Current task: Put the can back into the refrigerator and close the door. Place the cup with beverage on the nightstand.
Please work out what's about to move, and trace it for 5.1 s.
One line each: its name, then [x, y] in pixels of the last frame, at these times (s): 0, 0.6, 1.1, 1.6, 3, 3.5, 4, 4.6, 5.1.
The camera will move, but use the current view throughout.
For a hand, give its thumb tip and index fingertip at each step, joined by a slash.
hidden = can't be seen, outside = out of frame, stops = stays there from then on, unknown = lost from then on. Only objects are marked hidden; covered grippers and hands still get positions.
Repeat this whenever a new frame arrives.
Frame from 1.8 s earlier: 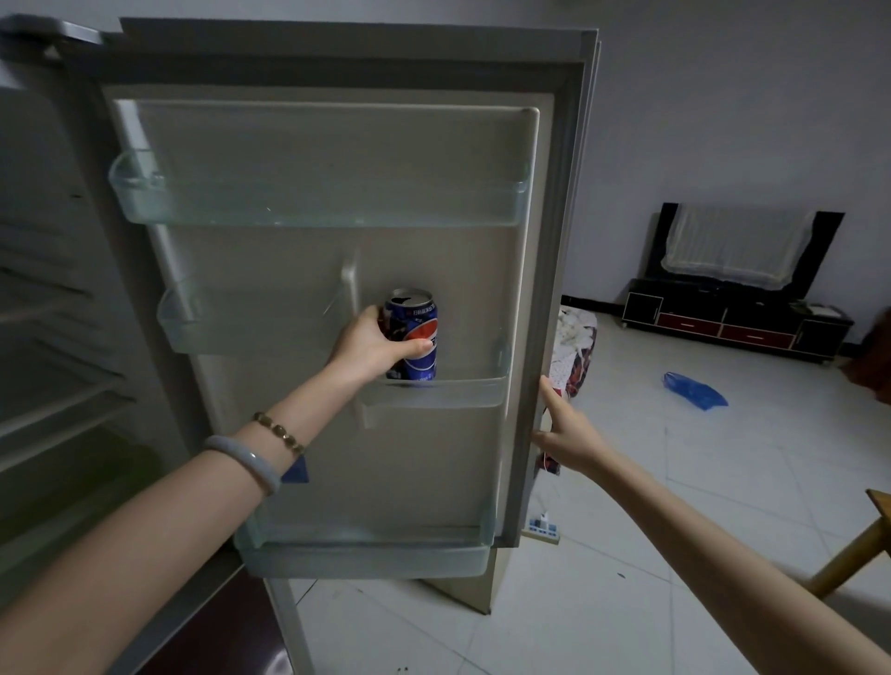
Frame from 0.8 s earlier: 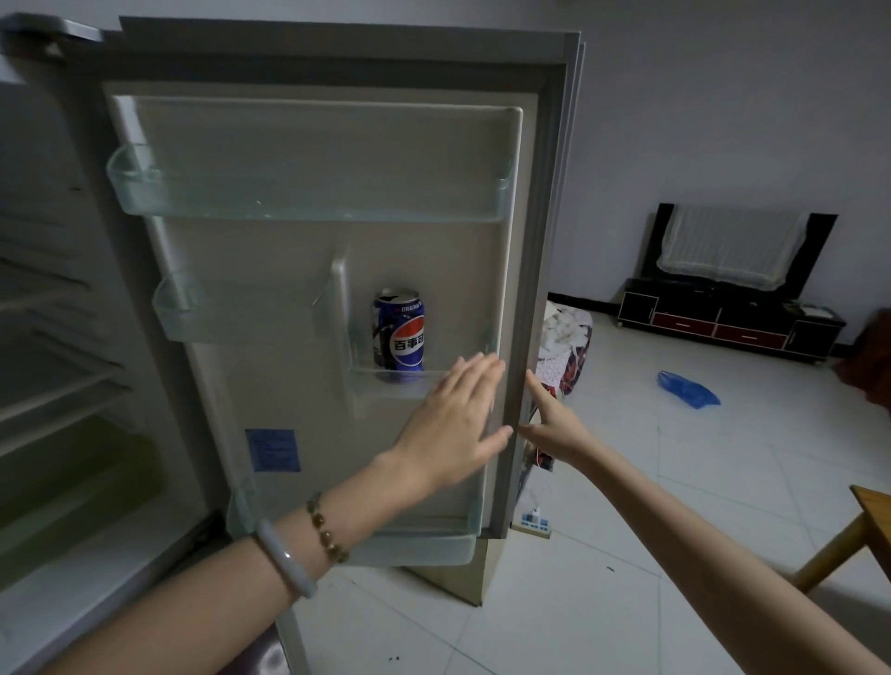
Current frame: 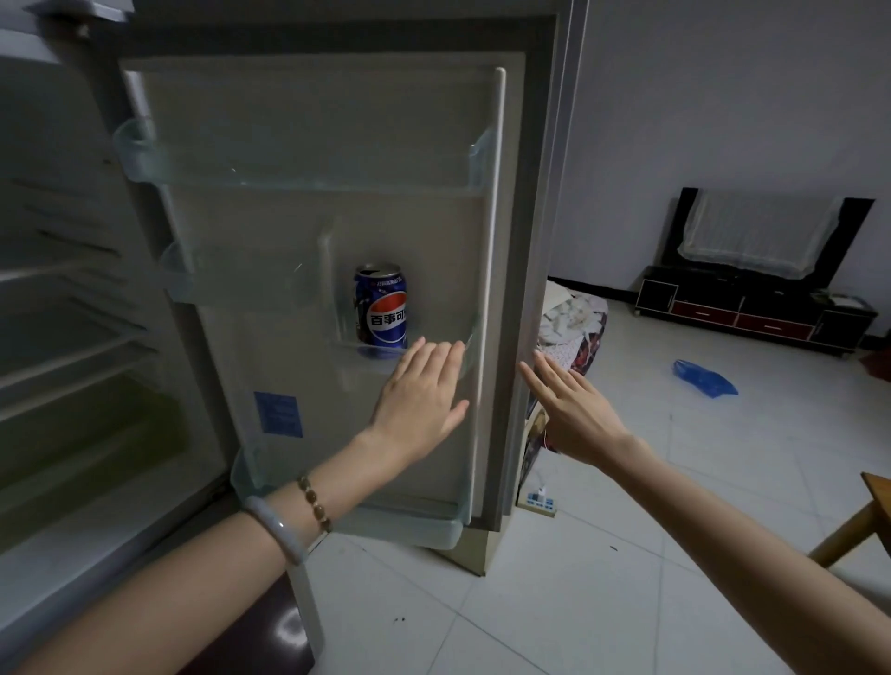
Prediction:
maroon upper refrigerator door: [341, 271] [265, 347] outside outside outside outside outside outside hidden
left hand: [462, 408]/[450, 346] [282, 527]/[261, 448] outside outside outside outside outside outside unknown
right hand: [561, 412]/[526, 355] [506, 537]/[460, 462] outside/[157, 602] outside outside outside outside outside unknown

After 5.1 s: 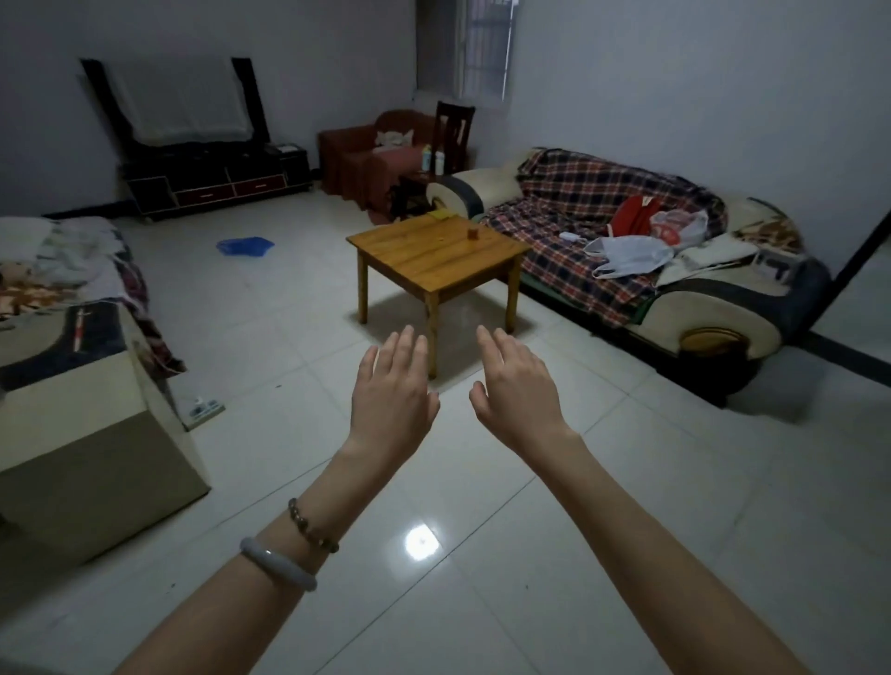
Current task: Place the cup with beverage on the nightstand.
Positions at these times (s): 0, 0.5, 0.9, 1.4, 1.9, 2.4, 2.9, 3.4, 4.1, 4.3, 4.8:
left hand: [430, 394]/[416, 340] [533, 307]/[521, 264] [544, 261]/[534, 227] [544, 211]/[536, 184] [544, 185]/[537, 165] [531, 177]/[523, 162] [499, 168]/[491, 156] [483, 178]/[473, 174] [478, 222]/[464, 220] [479, 230]/[464, 229] [481, 219]/[468, 220]
right hand: [477, 378]/[483, 324] [569, 310]/[577, 269] [571, 260]/[576, 226] [567, 208]/[571, 180] [563, 178]/[562, 160] [546, 173]/[544, 161] [512, 159]/[509, 151] [495, 172]/[490, 165] [484, 222]/[477, 219] [480, 231]/[474, 228] [480, 221]/[473, 219]

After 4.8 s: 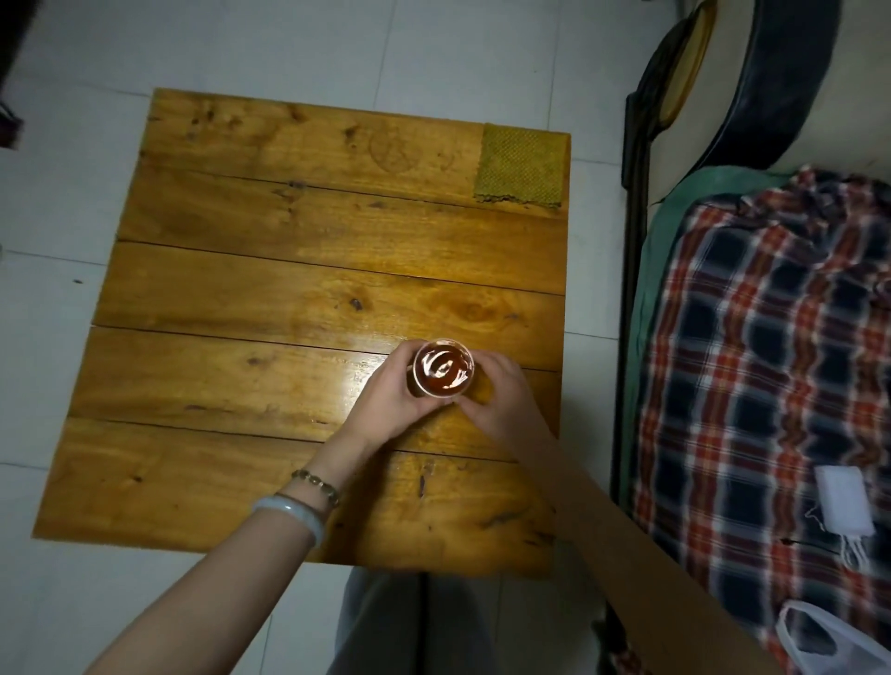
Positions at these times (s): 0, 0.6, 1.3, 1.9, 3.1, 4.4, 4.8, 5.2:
clear plastic cup of brown beverage: [443, 369] [74, 455] hidden hidden hidden outside outside outside
left hand: [459, 397]/[434, 349] [119, 536]/[13, 420] unknown
right hand: [453, 396]/[463, 353] [173, 513]/[109, 391] unknown

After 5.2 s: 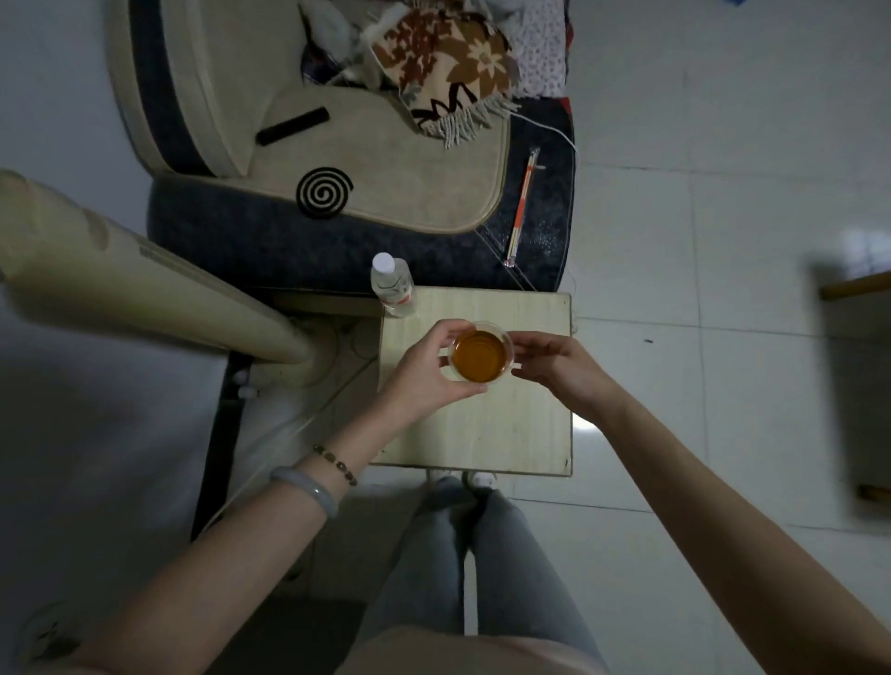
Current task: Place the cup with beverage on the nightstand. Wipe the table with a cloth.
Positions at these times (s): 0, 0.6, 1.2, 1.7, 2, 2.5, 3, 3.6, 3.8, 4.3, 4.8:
clear plastic cup of brown beverage: [479, 353] [483, 369] [480, 374] [487, 374] [487, 374] [487, 374] hidden hidden hidden hidden hidden
left hand: [488, 388]/[471, 325] [490, 392]/[477, 351] [484, 399]/[472, 358] [488, 415]/[484, 357] [574, 392]/[595, 312] outside outside outside outside outside outside
right hand: [522, 372]/[501, 342] [510, 389]/[493, 363] [503, 388]/[490, 370] [562, 395]/[548, 365] [674, 401]/[659, 363] outside outside outside outside outside outside

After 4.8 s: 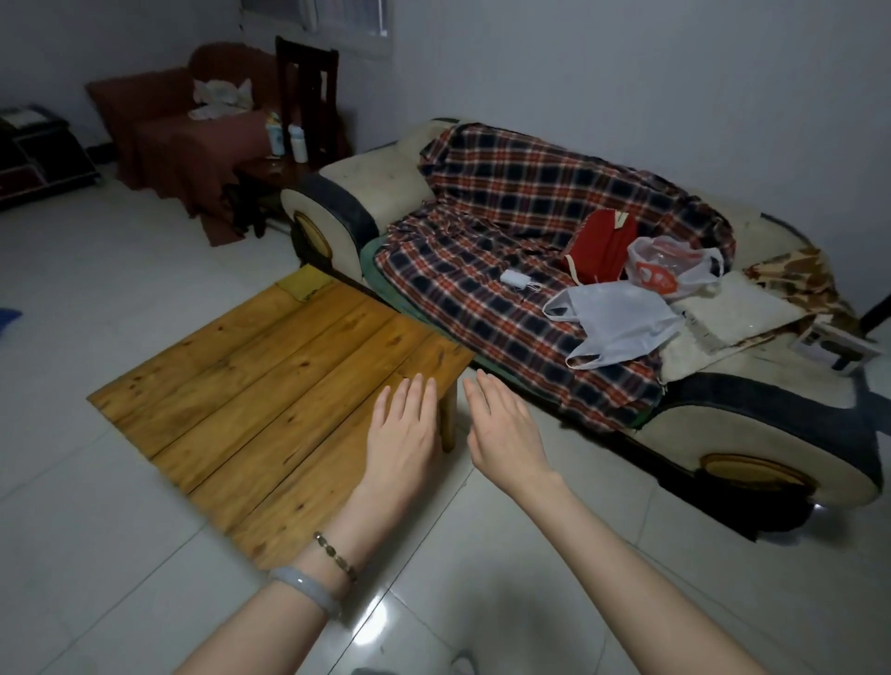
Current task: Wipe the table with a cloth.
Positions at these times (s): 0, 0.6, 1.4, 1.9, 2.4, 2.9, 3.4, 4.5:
yellow-green cloth: [305, 283] [305, 283] [305, 283] [305, 283] [305, 283] [305, 283] [309, 289] [389, 319]
left hand: [422, 454]/[420, 393] [412, 356]/[396, 312] [331, 294]/[314, 266] [321, 284]/[302, 265] [311, 304]/[294, 291] [306, 301]/[298, 296] [307, 290]/[305, 295] [378, 373]/[355, 376]
right hand: [479, 437]/[471, 384] [447, 331]/[434, 296] [389, 255]/[372, 236] [356, 251]/[338, 239] [331, 273]/[317, 265] [328, 290]/[320, 285] [324, 305]/[305, 292] [389, 332]/[375, 320]

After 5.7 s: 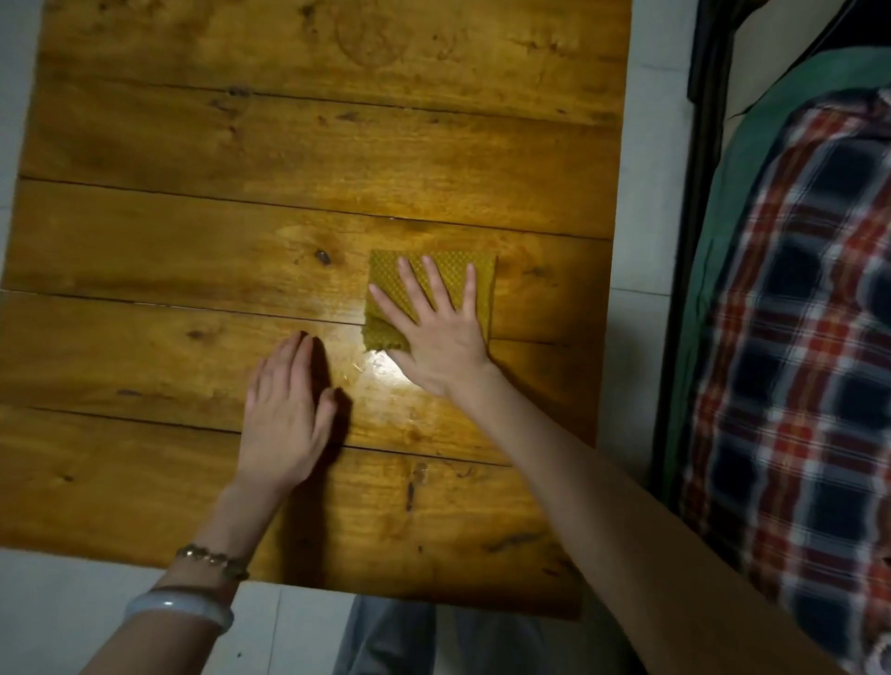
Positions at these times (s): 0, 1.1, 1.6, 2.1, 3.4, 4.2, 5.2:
yellow-green cloth: [429, 301] [463, 395] [322, 471] [267, 328] [317, 384] [479, 353] [366, 310]
left hand: [330, 387]/[307, 340] [290, 425]/[262, 367] [207, 437]/[197, 385] [228, 438]/[190, 372] [213, 426]/[185, 368] [236, 438]/[181, 369] [252, 427]/[187, 365]
right hand: [384, 346]/[377, 279] [482, 454]/[420, 393] [348, 525]/[291, 471] [251, 386]/[219, 320] [331, 442]/[273, 383] [457, 383]/[439, 316] [325, 356]/[316, 290]

